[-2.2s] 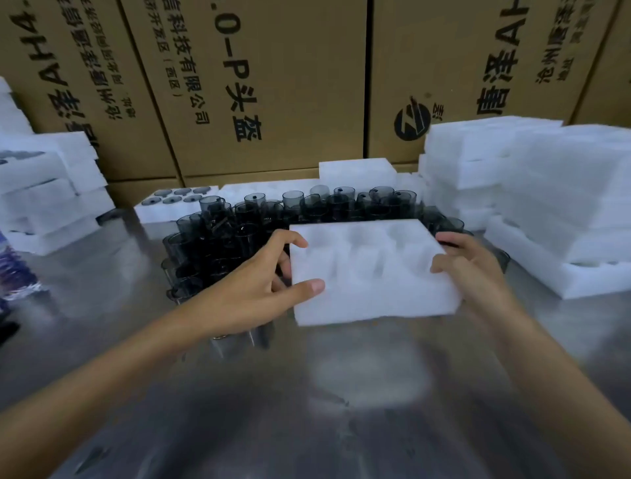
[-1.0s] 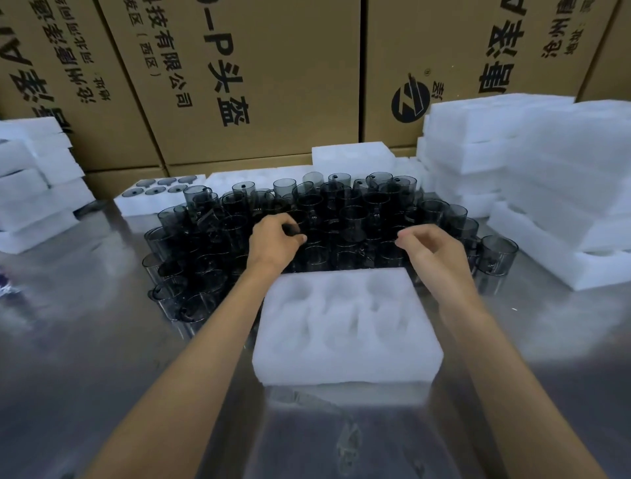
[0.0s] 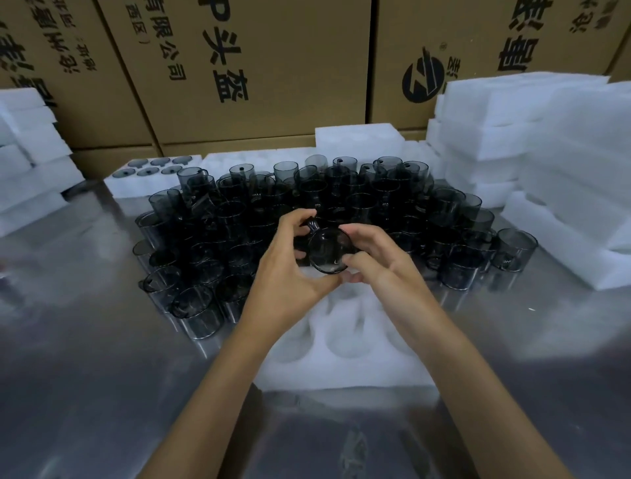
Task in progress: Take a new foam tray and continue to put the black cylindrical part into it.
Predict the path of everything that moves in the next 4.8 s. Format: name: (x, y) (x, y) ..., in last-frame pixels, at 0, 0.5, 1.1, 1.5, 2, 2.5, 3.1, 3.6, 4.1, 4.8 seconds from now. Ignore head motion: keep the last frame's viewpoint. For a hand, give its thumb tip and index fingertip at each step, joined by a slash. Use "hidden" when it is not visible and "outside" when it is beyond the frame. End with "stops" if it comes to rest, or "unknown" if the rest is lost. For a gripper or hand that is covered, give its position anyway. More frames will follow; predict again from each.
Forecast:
dark translucent cup with handle: (329, 250) (312, 254) (280, 327) (285, 330) (284, 333) (283, 337) (289, 338) stops
dark translucent cup with handle: hidden hidden hidden hidden hidden hidden hidden (199, 313) (212, 313) (307, 266)
left hand: (356, 276)/(319, 211) (322, 279)/(311, 227) (265, 336)/(290, 299) (268, 341)/(290, 296) (275, 337)/(289, 301) (275, 342)/(289, 306) (288, 322)/(267, 311) (206, 264)/(200, 273) (242, 278)/(235, 277) (302, 247)/(297, 249)
right hand: (348, 258)/(336, 230) (325, 256)/(320, 241) (292, 342)/(311, 319) (299, 340)/(299, 301) (297, 344)/(293, 303) (292, 364)/(286, 316) (300, 329)/(292, 300) (298, 305)/(296, 297) (299, 301)/(298, 301) (302, 300)/(311, 223)

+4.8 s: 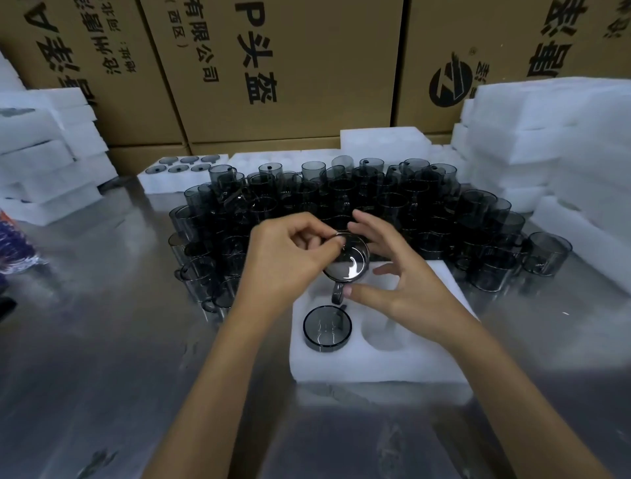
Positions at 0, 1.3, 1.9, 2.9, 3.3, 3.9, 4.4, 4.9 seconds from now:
dark translucent cup with handle: (346, 259) (329, 261) (324, 269) (331, 278) stops
dark translucent cup with handle: hidden (242, 305) (242, 305) (242, 305) (238, 303) (333, 245) (382, 231) (384, 253)
left hand: (341, 240)/(337, 241) (329, 274)/(323, 240) (324, 284)/(320, 251) (236, 256)/(241, 264) (230, 302)/(213, 300) (314, 245)/(302, 251) (359, 242)/(357, 233) (368, 262)/(371, 268)
right hand: (339, 292)/(350, 218) (346, 280)/(343, 236) (345, 290)/(332, 238) (337, 293)/(327, 262) (338, 294)/(328, 262) (331, 291)/(345, 219) (376, 260)/(385, 202) (373, 269)/(379, 233)

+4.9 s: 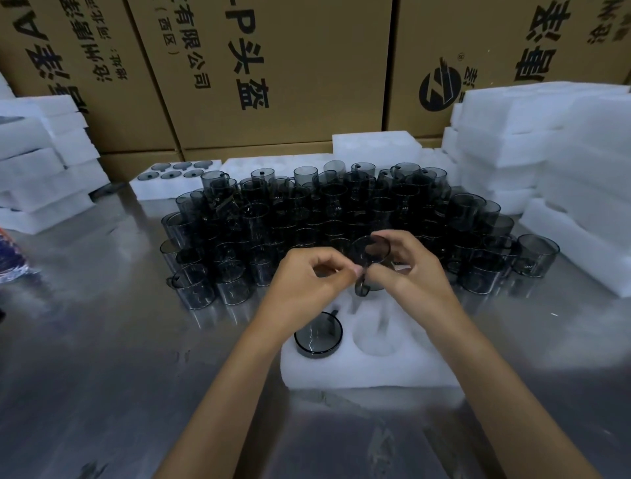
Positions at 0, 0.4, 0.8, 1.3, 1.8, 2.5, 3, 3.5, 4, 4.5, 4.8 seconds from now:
dark translucent cup with handle: (372, 259) (368, 266) (372, 271) (366, 275) (366, 284) stops
dark translucent cup with handle: hidden hidden hidden hidden (256, 219) (256, 219) (278, 215) (374, 230) (380, 238) (423, 260) (424, 271)
left hand: (358, 268)/(361, 273) (355, 265)/(345, 261) (355, 268)/(359, 249) (352, 275)/(353, 253) (353, 285)/(354, 264) (263, 248)/(256, 210) (286, 232)/(283, 225) (368, 246)/(355, 216) (348, 247)/(353, 237) (387, 287)/(407, 259) (390, 299)/(413, 278)
right hand: (364, 274)/(369, 238) (362, 291)/(367, 252) (361, 294)/(370, 260) (364, 281)/(357, 251) (367, 284)/(364, 255) (367, 282)/(364, 259) (369, 273)/(368, 236) (364, 260)/(381, 217) (368, 263)/(378, 205) (408, 285)/(421, 249) (414, 296)/(422, 262)

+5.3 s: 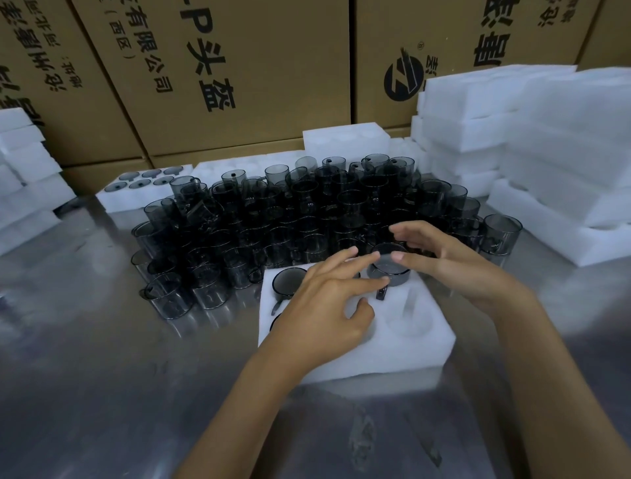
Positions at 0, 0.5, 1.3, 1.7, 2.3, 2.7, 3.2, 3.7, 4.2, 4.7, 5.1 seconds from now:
dark translucent cup with handle: hidden hidden hidden (377, 213) (336, 214) (310, 241) (337, 266) (350, 306) (352, 315) (350, 319) (352, 321)
left hand: (365, 296)/(390, 276) (360, 297)/(390, 280) (364, 294)/(389, 280) (306, 266)/(324, 246) (301, 246)/(291, 217) (333, 261)/(272, 187) (357, 290)/(346, 218) (355, 332)/(356, 274) (353, 307)/(360, 281) (352, 341)/(349, 267) (353, 337)/(333, 254)
right hand: (390, 255)/(384, 230) (393, 248)/(379, 244) (423, 230)/(417, 220) (377, 226)/(372, 198) (339, 225)/(348, 221) (287, 260)/(314, 213) (353, 239)/(325, 223) (354, 276)/(351, 275) (362, 294)/(353, 280) (355, 305)/(340, 257) (355, 312)/(353, 238)

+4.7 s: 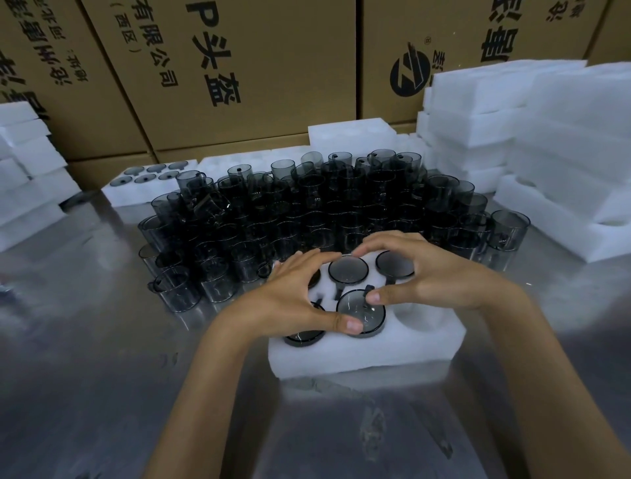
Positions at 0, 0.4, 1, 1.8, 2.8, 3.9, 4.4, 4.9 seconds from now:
dark translucent cup with handle: hidden hidden (463, 226) (445, 212) (374, 256) (424, 301) (418, 307) (419, 308)
left hand: (362, 334)/(360, 260) (363, 330)/(341, 248) (347, 276)/(333, 244) (347, 258)/(339, 234) (382, 292)/(379, 225) (426, 294)/(412, 262) (422, 312)/(416, 273) (397, 287)/(405, 268)
right hand: (365, 298)/(350, 251) (364, 306)/(361, 233) (452, 228)/(460, 204) (419, 208)/(423, 203) (384, 247)/(351, 215) (404, 259)/(412, 266) (391, 263)/(406, 263) (414, 249)/(429, 269)

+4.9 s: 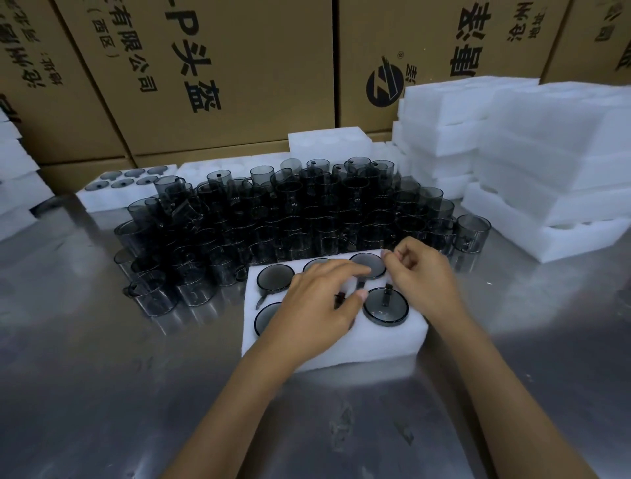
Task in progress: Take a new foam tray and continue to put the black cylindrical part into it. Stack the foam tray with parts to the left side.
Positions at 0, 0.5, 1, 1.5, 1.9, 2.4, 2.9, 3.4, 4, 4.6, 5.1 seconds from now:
white foam tray: (335, 312) (334, 311) (337, 295) (276, 191) (166, 120) (119, 147) (123, 165) stops
dark translucent cup with handle: (269, 321) (271, 324) (265, 307) (199, 167) (106, 102) (83, 136) (96, 161) stops
dark translucent cup with handle: (275, 278) (271, 279) (268, 261) (229, 141) (140, 84) (101, 129) (107, 151) stops
dark translucent cup with handle: (318, 268) (318, 273) (320, 253) (285, 152) (174, 88) (129, 128) (129, 140) (130, 150) stops
dark translucent cup with handle: (368, 266) (366, 266) (373, 246) (340, 166) (215, 95) (156, 130) (160, 145) (155, 147) stops
dark translucent cup with handle: (339, 302) (328, 315) (328, 298) (265, 180) (140, 107) (115, 135) (118, 147) (121, 159) stops
dark translucent cup with handle: (385, 306) (385, 306) (396, 287) (337, 198) (188, 117) (146, 137) (147, 147) (149, 156) stops
white foam tray: (330, 143) (330, 143) (330, 143) (330, 143) (330, 143) (330, 143) (330, 143) (330, 143) (314, 107) (314, 234) (340, 315)
left hand: (366, 287)/(373, 270) (260, 255)/(238, 294) (255, 239)/(238, 288) (163, 197)/(206, 198) (165, 114)/(159, 122) (134, 134)/(132, 135) (165, 134)/(159, 136) (303, 152)/(303, 148) (276, 136)/(276, 133) (255, 226)/(230, 185) (283, 308)/(277, 283)
right hand: (384, 252)/(397, 270) (388, 247)/(400, 295) (401, 276)/(386, 283) (349, 191)/(332, 194) (239, 123)/(248, 120) (287, 133)/(278, 127) (306, 130)/(293, 122) (355, 139)/(345, 129) (357, 114)/(375, 97) (385, 220)/(391, 226) (396, 290)/(406, 293)

